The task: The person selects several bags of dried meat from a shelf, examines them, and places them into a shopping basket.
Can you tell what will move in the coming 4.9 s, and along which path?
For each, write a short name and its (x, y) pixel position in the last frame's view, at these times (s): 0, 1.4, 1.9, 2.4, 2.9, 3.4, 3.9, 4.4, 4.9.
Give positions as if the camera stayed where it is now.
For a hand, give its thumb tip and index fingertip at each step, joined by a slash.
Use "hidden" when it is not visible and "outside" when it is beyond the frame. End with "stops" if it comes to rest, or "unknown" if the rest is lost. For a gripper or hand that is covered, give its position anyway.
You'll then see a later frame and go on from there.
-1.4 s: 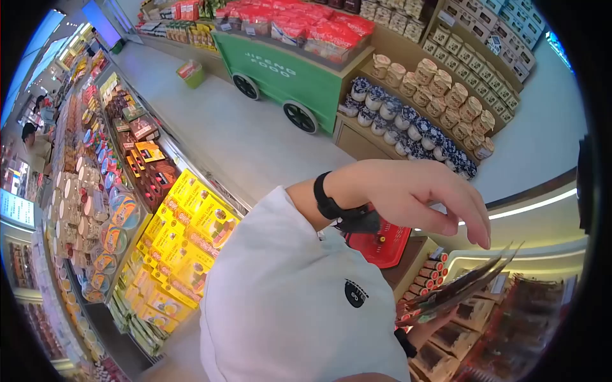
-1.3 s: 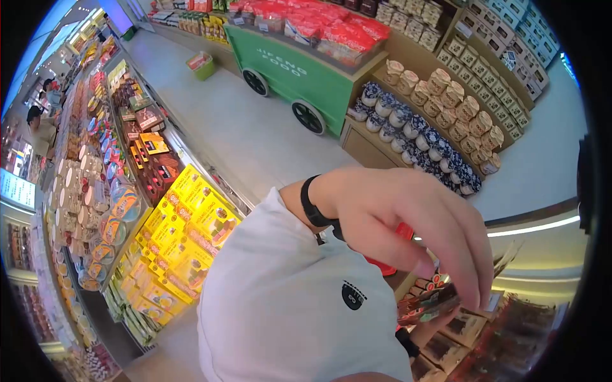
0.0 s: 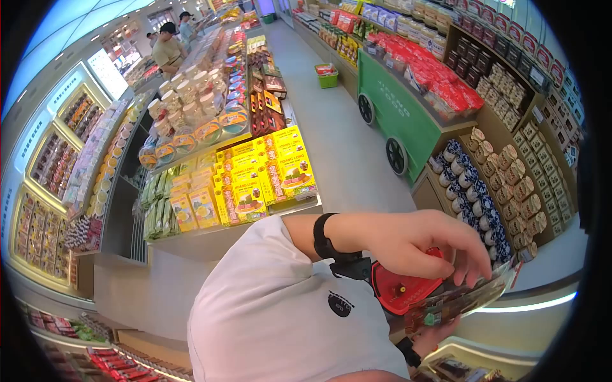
clear dried meat bag with red top: (461, 302) (314, 292) (352, 295) (402, 317) (451, 252) (360, 188) (304, 169) (398, 186) (457, 357)
left hand: (451, 285)/(477, 280) (224, 295)/(242, 291) (295, 293)/(301, 290) (362, 304)/(350, 300) (403, 256)/(414, 253) (335, 180)/(355, 187) (302, 177)/(298, 170) (373, 208)/(370, 187) (408, 357)/(457, 329)
right hand: (460, 315)/(458, 302) (311, 315)/(317, 316) (342, 317)/(348, 317) (378, 339)/(380, 338) (418, 285)/(428, 273) (370, 187)/(377, 177) (325, 168)/(316, 169) (390, 211)/(399, 201) (420, 358)/(433, 364)

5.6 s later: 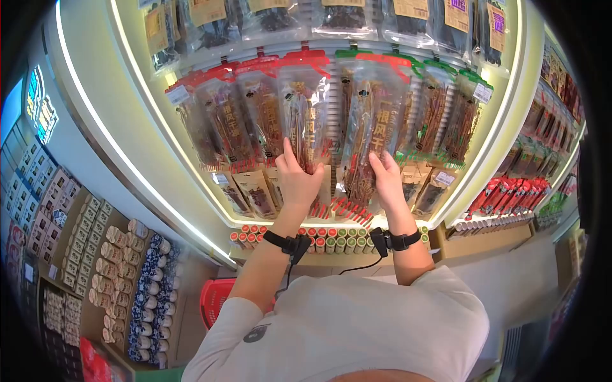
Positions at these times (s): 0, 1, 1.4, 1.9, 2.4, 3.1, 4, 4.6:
clear dried meat bag with red top: (371, 136) (361, 129) (321, 120) (312, 123) (321, 129) (309, 120) stops
left hand: (319, 165)/(285, 139) (323, 143)/(293, 121) (314, 141)/(293, 117) (301, 178)/(285, 156) (285, 257)/(275, 246) (342, 295)/(339, 284) (419, 287)/(408, 296) (283, 222)/(285, 226)
right hand: (371, 155)/(370, 148) (370, 138)/(365, 137) (337, 139)/(332, 138) (324, 136)/(318, 136) (321, 134)/(316, 138) (413, 270)/(413, 273) (458, 290)/(455, 293) (413, 293)/(411, 297)

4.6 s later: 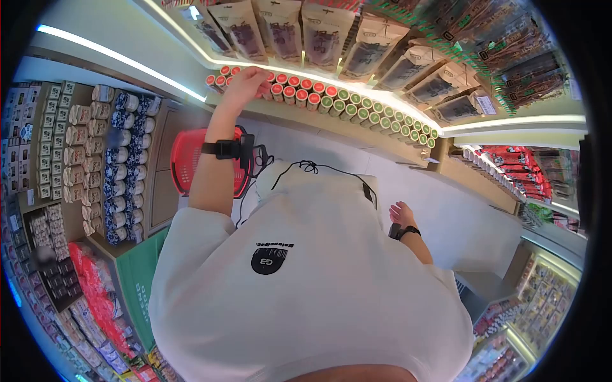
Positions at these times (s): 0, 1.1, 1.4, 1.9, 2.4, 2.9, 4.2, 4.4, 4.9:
clear dried meat bag with red top: outside outside outside outside outside outside outside outside (345, 71)
left hand: (266, 74)/(269, 80) outside outside (323, 95)/(322, 86) outside outside (287, 39)/(316, 4) (250, 49)/(288, 19) (275, 88)/(320, 104)
right hand: (400, 201)/(396, 203) (402, 197)/(397, 195) (393, 228)/(388, 226) (389, 236)/(383, 234) (428, 213)/(421, 212) (408, 215)/(405, 214) (411, 189)/(407, 189) (413, 161)/(409, 160) (382, 43)/(370, 51)

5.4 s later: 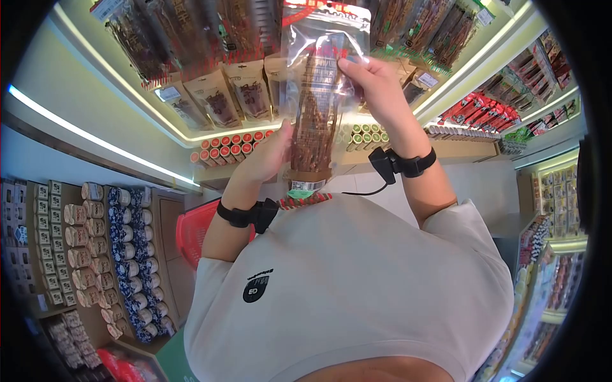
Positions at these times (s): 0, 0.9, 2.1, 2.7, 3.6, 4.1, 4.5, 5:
clear dried meat bag with red top: (318, 105) (343, 110) (291, 144) (191, 212) (211, 233) (207, 212) (175, 203) (200, 196)
left hand: (288, 116)/(322, 125) (320, 138)/(335, 139) (264, 143)/(272, 139) (176, 212)/(180, 210) (202, 236)/(210, 243) (196, 218)/(195, 219) (153, 217)/(158, 214) (169, 204)/(177, 203)
right hand: (342, 62)/(343, 79) (382, 74)/(380, 85) (304, 125)/(300, 126) (340, 65)/(333, 67) (343, 75)/(337, 77) (329, 54)/(324, 56) (311, 2)/outside outside

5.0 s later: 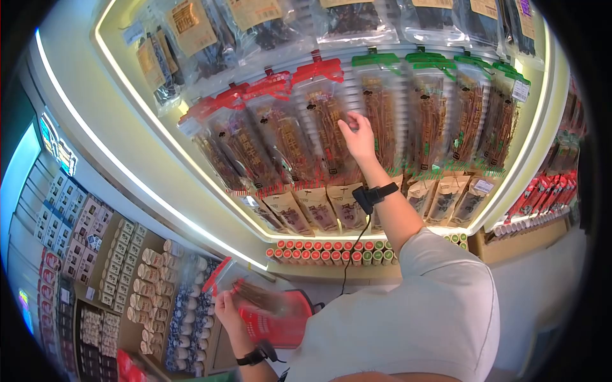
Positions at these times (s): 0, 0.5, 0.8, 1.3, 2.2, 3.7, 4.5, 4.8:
clear dried meat bag with red top: (253, 292) (272, 292) (283, 292) (299, 276) (264, 311) (177, 352) (210, 297) (219, 289)
clear dried meat bag with red top: (328, 122) (330, 125) (324, 144) (364, 195) (262, 234) (167, 317) (210, 263) (222, 253)
left hand: (226, 293)/(232, 294) (249, 292)/(242, 284) (253, 293)/(228, 283) (279, 280)/(286, 272) (281, 316)/(284, 320) (187, 353)/(192, 348) (216, 299)/(225, 295) (226, 293)/(234, 291)
right hand: (340, 123)/(350, 114) (341, 120)/(337, 120) (344, 125)/(339, 128) (327, 173)/(331, 184) (213, 250)/(223, 253) (181, 264)/(172, 242) (316, 178)/(314, 167) (341, 141)/(353, 125)

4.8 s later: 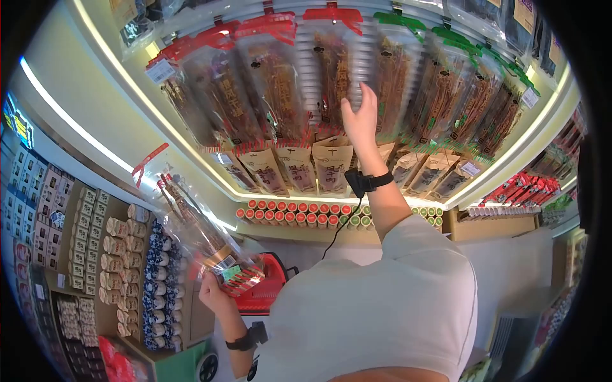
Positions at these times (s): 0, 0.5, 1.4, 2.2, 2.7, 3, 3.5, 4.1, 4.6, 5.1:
clear dried meat bag with red top: (198, 269) (209, 264) (211, 274) (206, 273) (203, 273) (204, 271) (207, 269) (205, 269) (201, 271) (216, 261)
clear dried meat bag with red top: (196, 223) (197, 219) (201, 219) (198, 217) (204, 229) (203, 228) (212, 231) (205, 233) (192, 233) (205, 216)
clear dried meat bag with red top: (333, 72) (328, 83) (354, 119) (319, 184) (296, 211) (294, 211) (291, 212) (282, 204) (253, 206) (222, 208)
left hand: (207, 274)/(215, 270) (216, 277)/(224, 276) (220, 283)/(227, 284) (216, 280)/(226, 278) (214, 276)/(222, 272) (215, 276)/(222, 273) (216, 276)/(223, 272) (214, 276)/(221, 272) (211, 275)/(217, 270) (228, 269)/(237, 267)
right hand: (347, 99)/(363, 84) (340, 78)/(342, 75) (370, 99)/(358, 94) (301, 168)/(294, 182) (272, 189)/(271, 200) (264, 194)/(268, 205) (266, 193)/(257, 202) (258, 207)/(251, 211) (267, 238)/(241, 232) (234, 218)/(226, 225)

